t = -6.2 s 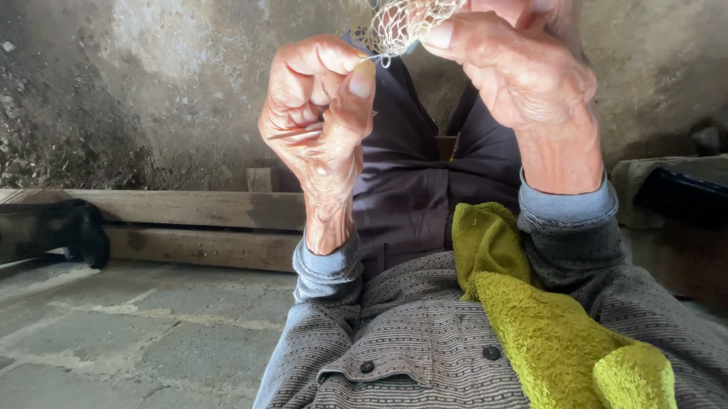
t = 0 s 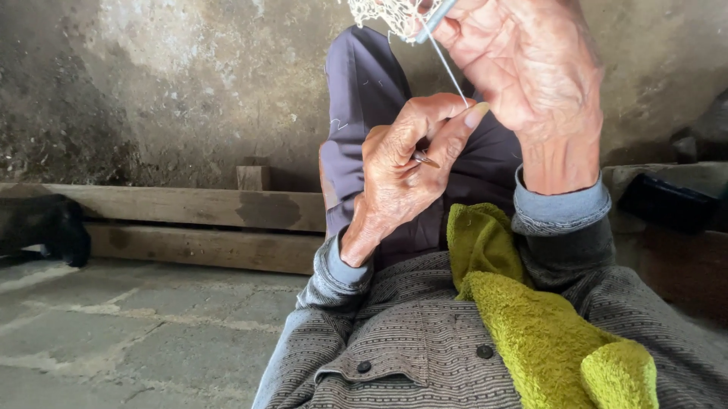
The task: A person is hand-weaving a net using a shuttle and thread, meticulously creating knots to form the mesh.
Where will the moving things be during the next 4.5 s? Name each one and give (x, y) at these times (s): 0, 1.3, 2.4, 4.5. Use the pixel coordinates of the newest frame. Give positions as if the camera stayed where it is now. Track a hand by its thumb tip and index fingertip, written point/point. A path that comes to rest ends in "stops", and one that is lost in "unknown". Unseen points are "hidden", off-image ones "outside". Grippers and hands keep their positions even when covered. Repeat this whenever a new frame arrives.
wooden netting shuttle with thread: (423, 158) (444, 158) (462, 158) (439, 171)
white mesh net with gauge stick: (395, 15) (391, 22) hidden (408, 23)
left hand: (474, 123)/(461, 113) (500, 134)/(507, 115) (518, 128)/(537, 102) (502, 138)/(497, 114)
right hand: outside outside/(443, 10) unknown

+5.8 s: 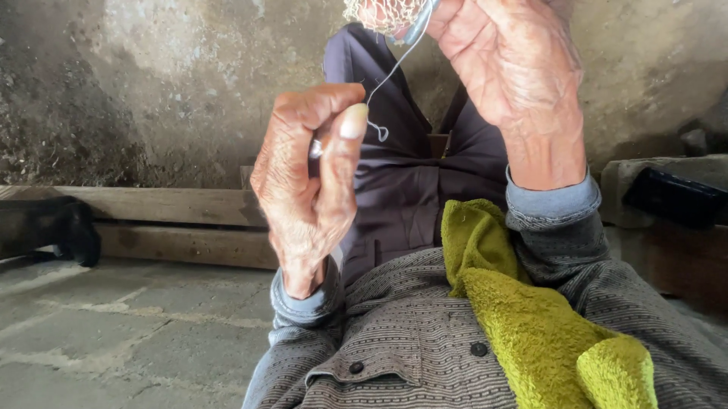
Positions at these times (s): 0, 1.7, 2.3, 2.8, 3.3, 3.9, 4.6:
wooden netting shuttle with thread: (316, 149) (418, 106) (385, 63) (383, 62) (370, 81) (376, 59) (380, 65)
left hand: (354, 116)/(356, 106) (412, 128)/(416, 103) (372, 97)/(379, 65) (381, 95)/(377, 65) (371, 106)/(328, 86) (381, 74)/(369, 72) (386, 80)/(374, 77)

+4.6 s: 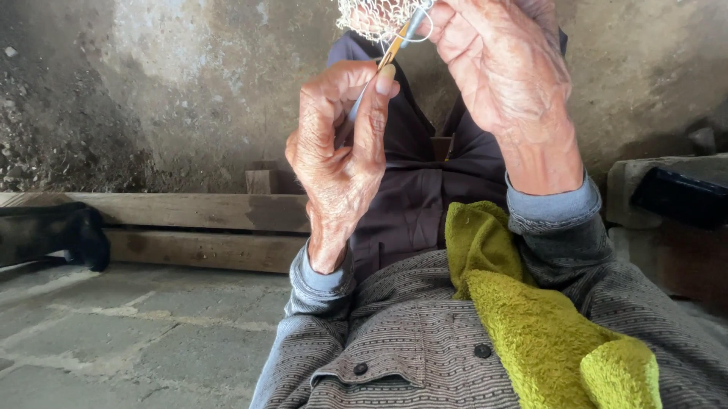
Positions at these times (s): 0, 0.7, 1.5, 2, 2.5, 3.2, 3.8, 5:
wooden netting shuttle with thread: (378, 70) (365, 74) (350, 73) (374, 42) (381, 35) (372, 38) (405, 46) (390, 232)
white mesh net with gauge stick: (381, 17) (382, 16) (385, 17) (383, 18) (387, 18) (389, 22) (390, 18) (371, 28)
left hand: (384, 85)/(372, 82) (384, 73)/(371, 65) (379, 64)/(374, 54) (365, 55)/(369, 47) (360, 39)/(366, 44) (364, 36)/(360, 44) (373, 53)/(359, 42) (389, 258)/(388, 272)
right hand: outside/(461, 11) outside/(457, 5) outside outside/(454, 0) outside/(475, 13) outside/(488, 14) outside/(448, 4) outside/(451, 33)

